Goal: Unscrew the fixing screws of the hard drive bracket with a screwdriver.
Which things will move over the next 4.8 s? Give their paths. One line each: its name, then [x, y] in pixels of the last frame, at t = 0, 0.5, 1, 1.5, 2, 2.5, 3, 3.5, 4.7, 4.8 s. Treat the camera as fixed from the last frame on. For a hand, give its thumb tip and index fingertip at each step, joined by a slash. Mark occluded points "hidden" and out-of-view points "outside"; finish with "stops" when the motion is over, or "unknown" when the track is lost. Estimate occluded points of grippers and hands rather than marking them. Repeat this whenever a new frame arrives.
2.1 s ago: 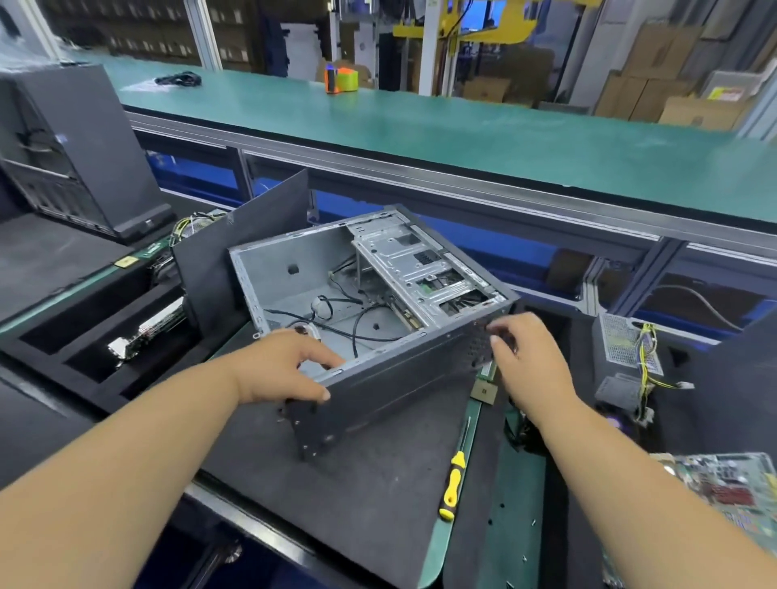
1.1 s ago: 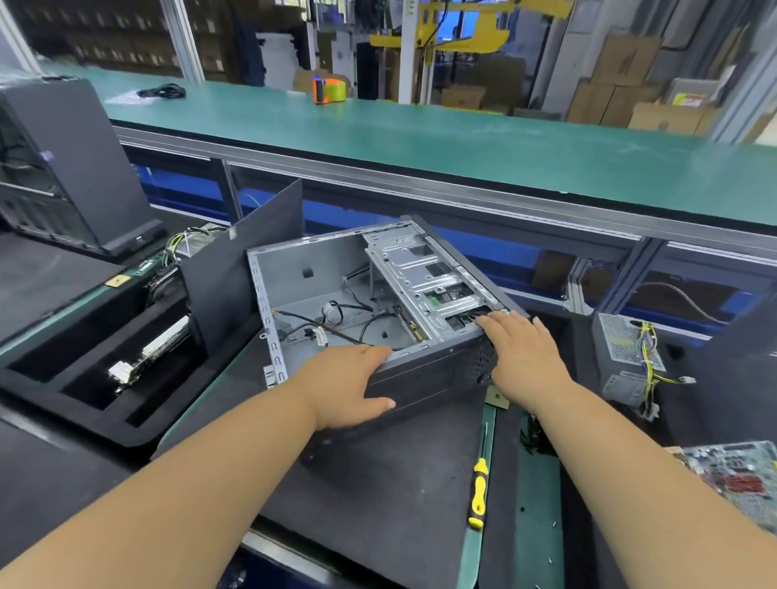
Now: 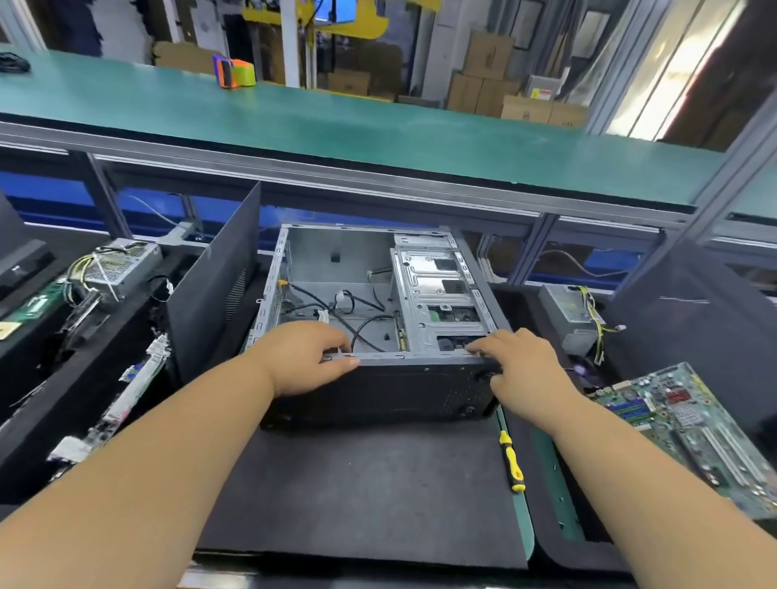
open computer case: [376, 325] [388, 329] [394, 325] [388, 324] [399, 327] [396, 330] [394, 334] [379, 347] [401, 352] [403, 351]
yellow and black screwdriver: [510, 455] [510, 455] [531, 425] [503, 313] [495, 315] [500, 319] [504, 336] [476, 368] [498, 315] [498, 316]
left hand: [355, 358]/[346, 355] [356, 359]/[353, 354] [386, 349]/[388, 332] [459, 349]/[412, 306] [439, 337]/[410, 303] [435, 337]/[395, 325] [426, 341]/[403, 318] [394, 359]/[387, 330] [366, 375]/[308, 331] [380, 382]/[303, 345]
right hand: [500, 374]/[468, 345] [502, 427]/[519, 424] [523, 414]/[526, 413] [493, 321]/[476, 302] [487, 325]/[481, 323] [483, 328]/[482, 326] [490, 341]/[486, 339] [469, 374]/[468, 372] [485, 314]/[481, 314] [484, 315]/[480, 315]

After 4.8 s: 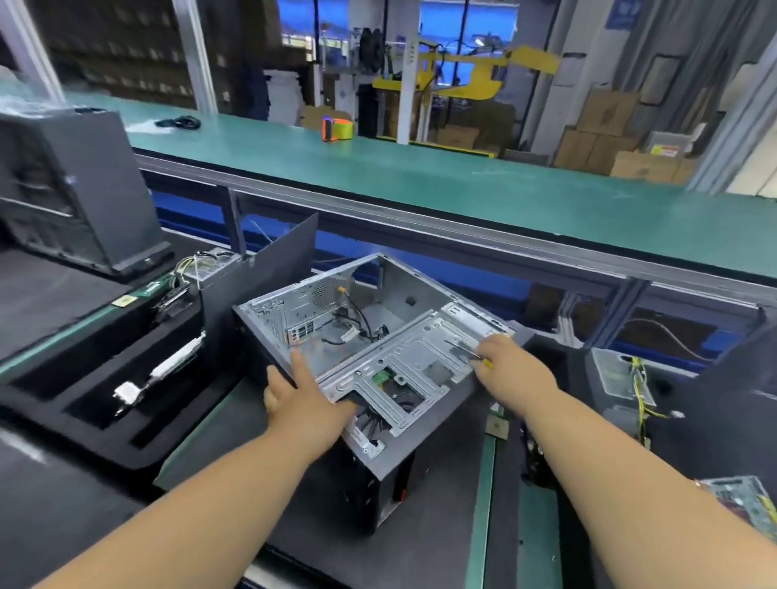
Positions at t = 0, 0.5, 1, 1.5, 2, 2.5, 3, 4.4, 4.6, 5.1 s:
open computer case: [382, 374] [395, 382] [397, 388] [387, 389] [380, 386] [388, 385] [385, 382] [377, 391] [373, 388] [387, 379]
yellow and black screwdriver: [486, 361] [493, 375] [484, 405] [465, 423] [483, 402] [503, 389] [497, 399] [480, 397] [428, 363] [397, 317]
left hand: [351, 396]/[292, 346] [351, 407]/[322, 342] [329, 406]/[317, 335] [308, 394]/[312, 326] [296, 379]/[283, 323] [303, 379]/[272, 335] [299, 371]/[273, 317] [294, 354]/[280, 309] [295, 352]/[281, 308] [333, 354]/[340, 332]
right hand: [475, 358]/[476, 359] [490, 374]/[487, 375] [476, 402]/[478, 401] [447, 410]/[454, 405] [466, 399]/[469, 401] [496, 384]/[511, 383] [499, 394]/[506, 394] [478, 419]/[492, 404] [424, 375]/[440, 365] [392, 309]/[401, 299]

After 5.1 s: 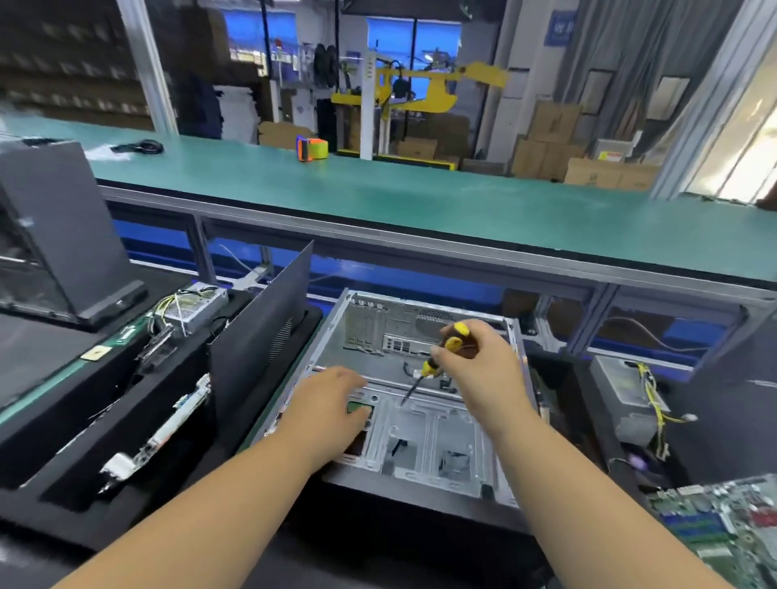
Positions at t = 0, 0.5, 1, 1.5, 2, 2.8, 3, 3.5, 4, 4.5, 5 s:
yellow and black screwdriver: [439, 358] [402, 347] [398, 342] [377, 340] [372, 341] [373, 334] [380, 334] [370, 336] [371, 340] [380, 341] [386, 342]
left hand: [366, 401]/[367, 375] [379, 402]/[378, 393] [375, 399]/[377, 392] [375, 400]/[375, 392] [372, 398]/[372, 392] [376, 386]/[375, 386] [383, 388]/[369, 389] [383, 390]/[373, 389] [384, 389]/[379, 385] stops
right hand: [432, 349]/[442, 339] [392, 340]/[397, 329] [390, 339]/[394, 309] [377, 343]/[367, 306] [361, 341]/[361, 308] [366, 336]/[361, 303] [371, 332]/[370, 302] [378, 338]/[354, 304] [365, 319]/[378, 325] [376, 307]/[389, 312] [379, 311]/[391, 319]

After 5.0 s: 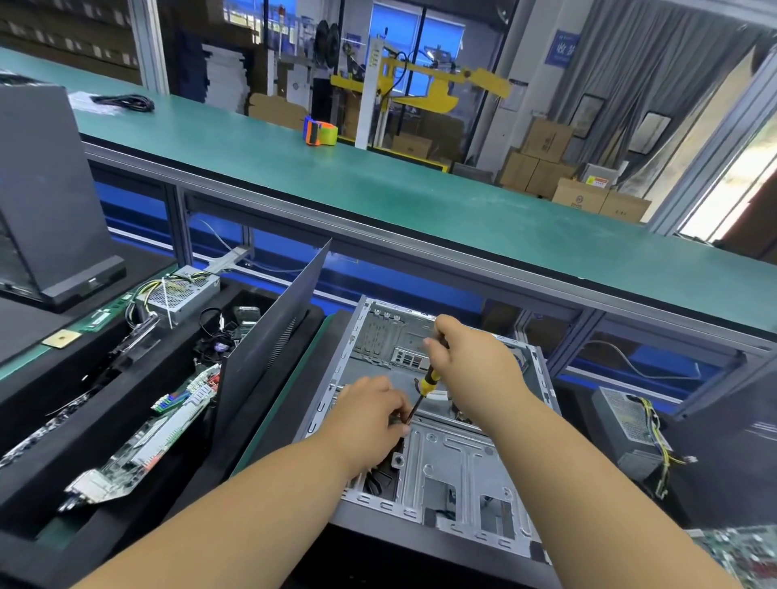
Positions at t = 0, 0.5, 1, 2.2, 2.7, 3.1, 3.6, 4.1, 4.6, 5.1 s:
left hand: [415, 418]/[412, 410] [417, 426]/[408, 416] [413, 427]/[413, 411] [413, 430]/[411, 411] [412, 430]/[410, 412] [419, 417]/[422, 390] [431, 379]/[443, 368] [413, 440]/[417, 399] [415, 441]/[411, 421] [419, 405]/[430, 400]
right hand: [426, 336]/[439, 347] [421, 338]/[424, 343] [414, 343]/[433, 356] [420, 351]/[427, 352] [419, 356]/[429, 354] [417, 348]/[434, 349] [424, 310]/[428, 317] [426, 308]/[446, 351] [414, 323]/[450, 347] [418, 321]/[452, 347]

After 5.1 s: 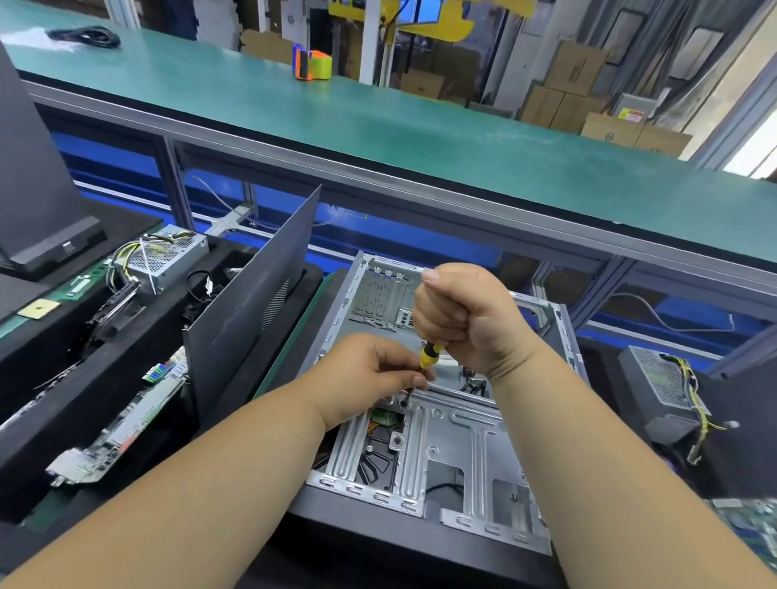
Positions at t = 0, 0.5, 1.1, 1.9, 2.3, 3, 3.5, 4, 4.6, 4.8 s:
left hand: [421, 379]/[434, 372] [423, 380]/[430, 378] [411, 405]/[410, 388] [410, 403]/[409, 393] [409, 404]/[407, 394] [410, 404]/[408, 398] [412, 404]/[409, 395] [409, 400]/[415, 359] [411, 401]/[408, 381] [411, 401]/[405, 385]
right hand: [415, 281]/[459, 313] [418, 296]/[447, 315] [417, 321]/[427, 328] [420, 315]/[442, 320] [429, 336]/[434, 336] [415, 306]/[453, 324] [413, 340]/[431, 336] [416, 329]/[430, 319] [408, 309]/[443, 321] [410, 323]/[425, 325]

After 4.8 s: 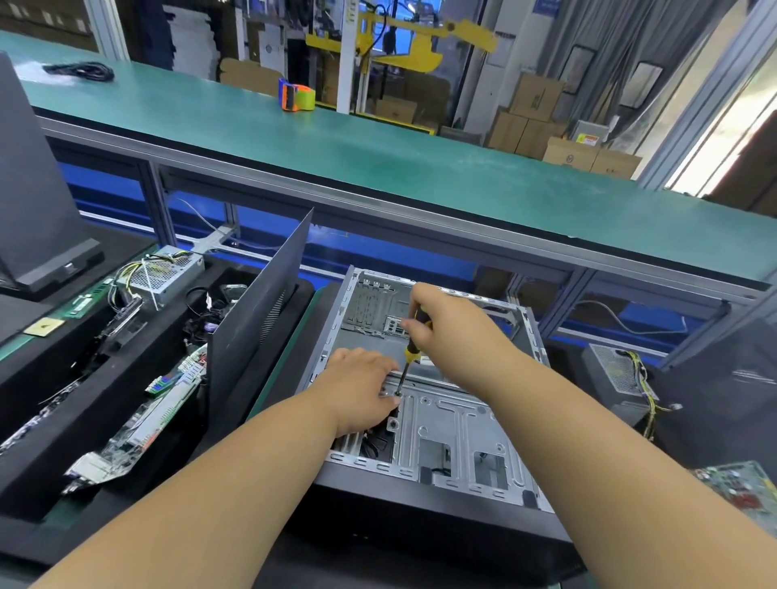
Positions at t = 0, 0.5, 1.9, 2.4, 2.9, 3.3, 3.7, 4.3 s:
left hand: [403, 392]/[397, 378] [402, 391]/[403, 366] [418, 355]/[428, 338] [427, 354]/[431, 349] [423, 350]/[421, 345] [428, 351]/[439, 348] [426, 352]/[433, 339] [429, 348]/[420, 343]
right hand: [401, 321]/[414, 323] [412, 321]/[415, 320] [400, 320]/[414, 317] [405, 305]/[422, 313] [398, 307]/[429, 306] [404, 325]/[414, 320] [416, 324]/[415, 321] [412, 317]/[420, 307]

